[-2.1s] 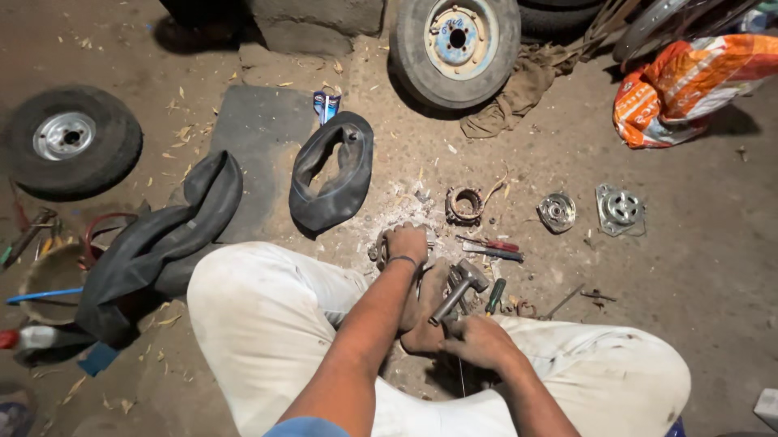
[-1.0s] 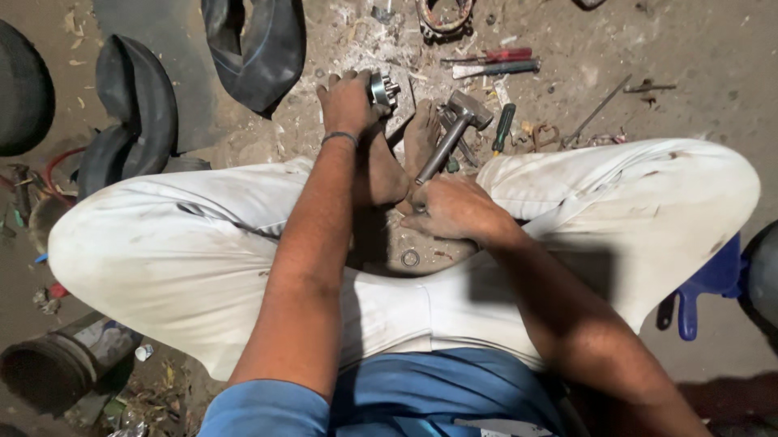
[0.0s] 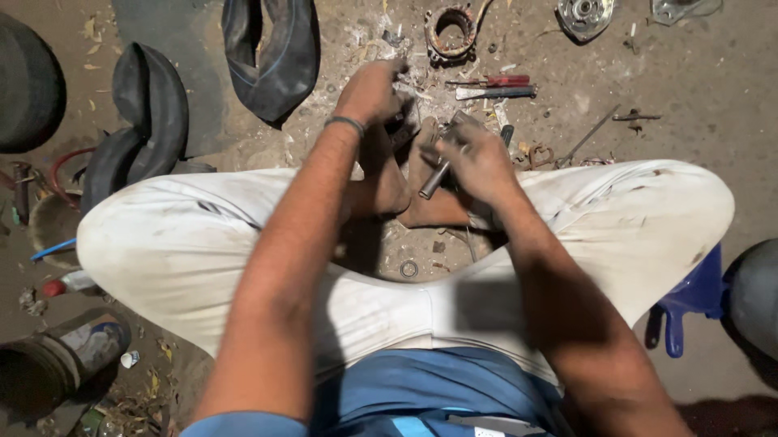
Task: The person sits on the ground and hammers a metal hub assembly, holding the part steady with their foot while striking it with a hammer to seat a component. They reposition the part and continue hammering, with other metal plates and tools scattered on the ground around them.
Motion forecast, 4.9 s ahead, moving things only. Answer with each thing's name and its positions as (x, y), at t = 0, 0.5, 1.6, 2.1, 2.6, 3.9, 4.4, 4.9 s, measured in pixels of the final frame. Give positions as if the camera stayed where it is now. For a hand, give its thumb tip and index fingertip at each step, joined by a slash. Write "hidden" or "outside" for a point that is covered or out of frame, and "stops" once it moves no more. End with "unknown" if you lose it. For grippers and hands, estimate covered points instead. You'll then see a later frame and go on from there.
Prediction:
steel chisel rod: hidden (385, 75) (343, 87) (378, 51) (405, 55) (392, 50) (383, 69) (402, 65)
left hand: (409, 98)/(407, 66) (385, 87)/(396, 75) (357, 82)/(352, 76) (384, 43)/(381, 45) (418, 49)/(414, 41) (407, 56)/(398, 45) (392, 61)/(379, 47) (413, 70)/(404, 52)
right hand: (440, 146)/(446, 142) (453, 107)/(462, 96) (411, 161)/(427, 150) (431, 130)/(440, 110) (430, 129)/(437, 112) (436, 137)/(451, 132) (431, 145)/(444, 138) (431, 146)/(447, 140)

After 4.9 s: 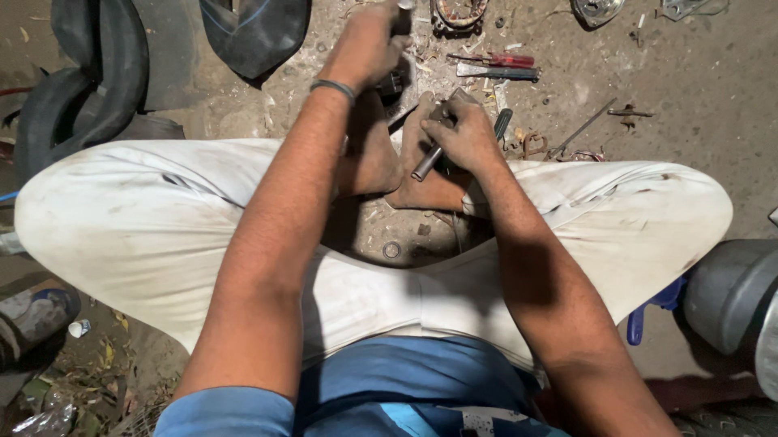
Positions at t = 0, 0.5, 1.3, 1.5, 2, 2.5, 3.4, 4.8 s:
steel hammer with pipe handle: (446, 138) (446, 138) (447, 130) (449, 132) (466, 88) (487, 125) (461, 139) (476, 137)
steel chisel rod: (401, 30) (388, 34) (401, 42) (410, 47) (408, 42) (389, 40) (363, 42) (443, 69)
left hand: (412, 38)/(403, 16) (390, 42)/(395, 16) (416, 40)/(402, 20) (420, 52)/(413, 34) (408, 55)/(415, 35) (399, 44)/(391, 26) (369, 34)/(364, 19) (457, 63)/(474, 50)
right hand: (425, 126)/(443, 120) (437, 127)/(457, 94) (426, 111)/(449, 100) (431, 122)/(450, 133) (445, 73)/(448, 85) (465, 147)/(455, 147) (446, 138)/(441, 155) (473, 125)/(473, 139)

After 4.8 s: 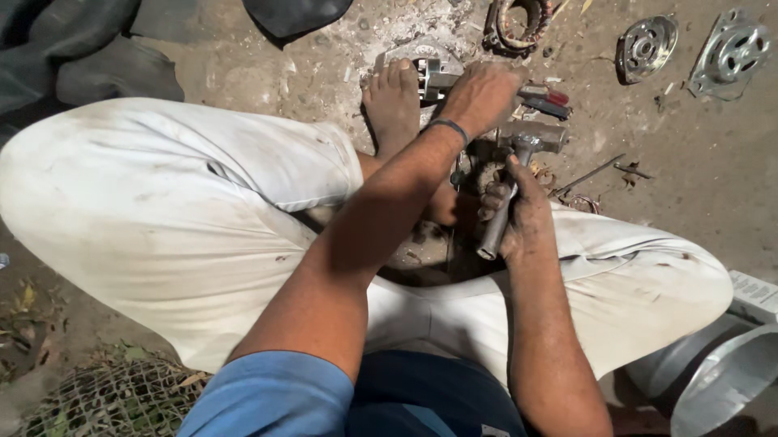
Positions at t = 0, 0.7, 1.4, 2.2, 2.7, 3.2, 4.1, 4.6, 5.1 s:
steel hammer with pipe handle: (514, 172) (510, 177) (502, 176) (504, 179) (501, 179) stops
steel chisel rod: (486, 86) (501, 93) (498, 88) (502, 86) (505, 89) (505, 90) (504, 91) (506, 91) (507, 77)
left hand: (503, 85)/(523, 77) (528, 106)/(535, 84) (515, 88)/(536, 76) (535, 96)/(542, 71) (529, 91)/(552, 82) (528, 101)/(554, 77) (528, 102)/(544, 82) (529, 101)/(542, 80) (537, 82)/(542, 62)
right hand: (514, 159)/(508, 171) (507, 161)/(503, 173) (499, 162)/(493, 183) (503, 164)/(498, 179) (501, 164)/(493, 183) (501, 165)/(496, 183) (492, 164)/(485, 177) stops

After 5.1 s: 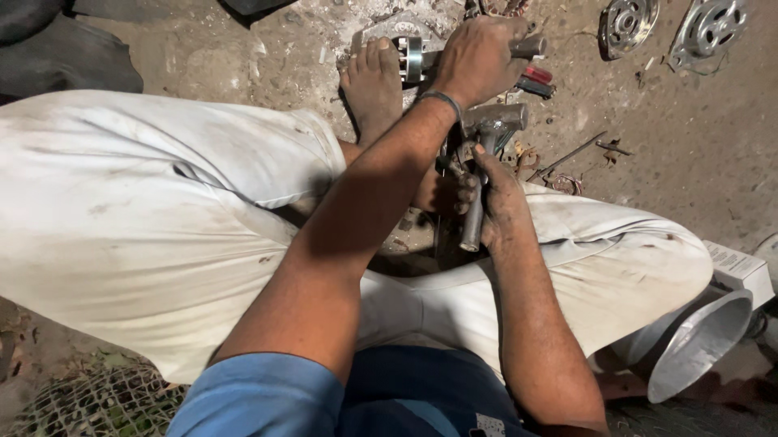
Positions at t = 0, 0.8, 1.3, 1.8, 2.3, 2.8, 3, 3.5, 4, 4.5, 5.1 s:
steel hammer with pipe handle: (481, 160) (537, 95) (558, 127) (576, 155) (546, 146) (541, 149) (536, 150) (536, 150) (647, 143) (570, 145) (563, 156)
steel chisel rod: (486, 53) (473, 50) (468, 53) (476, 75) (472, 68) (471, 70) (473, 68) (474, 60) (470, 65) (464, 61) (472, 75)
left hand: (517, 59)/(522, 38) (498, 54)/(507, 16) (513, 48)/(501, 35) (510, 84)/(522, 67) (516, 65)/(513, 60) (512, 67)/(511, 59) (520, 66)/(517, 51) (513, 55)/(506, 54) (496, 75)/(501, 66) (498, 62)/(492, 60) (502, 86)/(506, 75)
right hand: (478, 148)/(471, 160) (512, 108)/(522, 103) unknown

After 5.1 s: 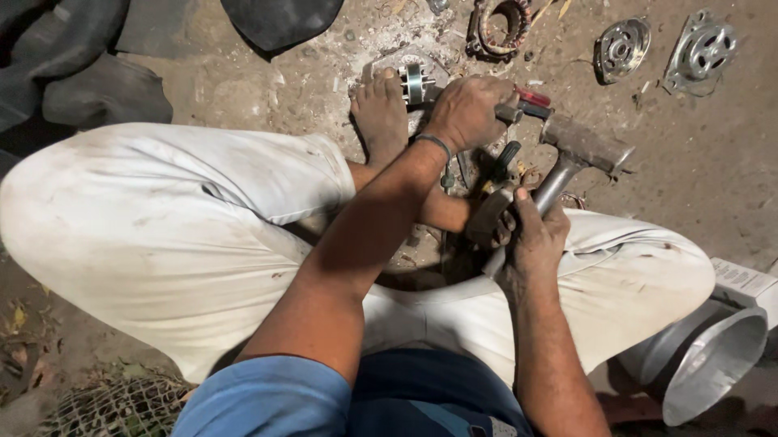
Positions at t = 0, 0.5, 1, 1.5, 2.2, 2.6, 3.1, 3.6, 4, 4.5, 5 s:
steel hammer with pipe handle: (559, 177) (551, 182) (547, 182) (597, 192) (679, 168) (548, 167) (567, 182) (556, 178) (556, 178) (735, 240) (595, 181)
steel chisel rod: (473, 103) (472, 103) (474, 93) (469, 89) (467, 97) (465, 100) (478, 94) (473, 91) (474, 91) (475, 81) (468, 79)
left hand: (502, 113)/(505, 103) (497, 110)/(502, 104) (504, 94)/(503, 89) (500, 89)/(494, 89) (493, 96)/(492, 92) (491, 101)/(490, 96) (501, 98)/(508, 92) (500, 94)/(507, 84) (500, 96)/(508, 86) (497, 85)/(496, 75) (492, 77)/(493, 69)
right hand: (523, 191)/(525, 201) (517, 192)/(518, 200) (510, 195)/(516, 198) (540, 193)/(547, 199) (606, 174)/(624, 179) (511, 171)/(518, 181) (530, 185)/(531, 197) (520, 185)/(524, 194) (520, 186)/(525, 193) (700, 201)/(711, 216) (548, 179)/(552, 193)

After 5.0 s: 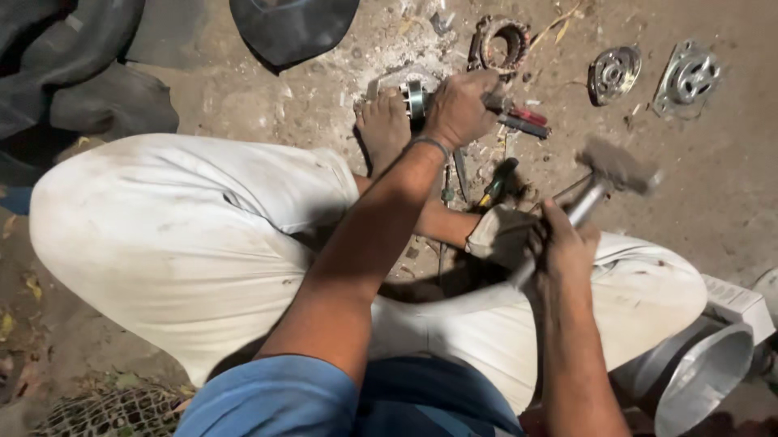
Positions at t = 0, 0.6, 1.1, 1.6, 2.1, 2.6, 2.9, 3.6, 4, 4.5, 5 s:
steel hammer with pipe handle: (588, 200) (566, 190) (587, 189) (640, 177) (572, 183) (568, 184) (565, 184) (753, 256) (585, 204) (561, 193) (555, 194)
steel chisel rod: (468, 100) (471, 103) (476, 95) (470, 93) (474, 111) (476, 115) (473, 112) (468, 110) (464, 115) (400, 71) (363, 101)
left hand: (491, 99)/(492, 91) (501, 112)/(506, 101) (498, 97)/(501, 85) (503, 99)/(499, 91) (504, 114)/(509, 108) (504, 111)/(504, 109) (500, 107)/(500, 109) (501, 104)/(498, 98) (490, 120)/(501, 109) (418, 79)/(397, 62) (401, 123)/(394, 84)
right hand: (544, 197)/(547, 210) (533, 193)/(536, 210) (549, 199)/(556, 210) (583, 158)/(585, 174) (536, 194)/(543, 201) (534, 197)/(537, 204) (532, 198)/(537, 204) (756, 238)/(748, 251) (538, 216)/(540, 226) (525, 201)/(521, 201) (518, 219)/(515, 206)

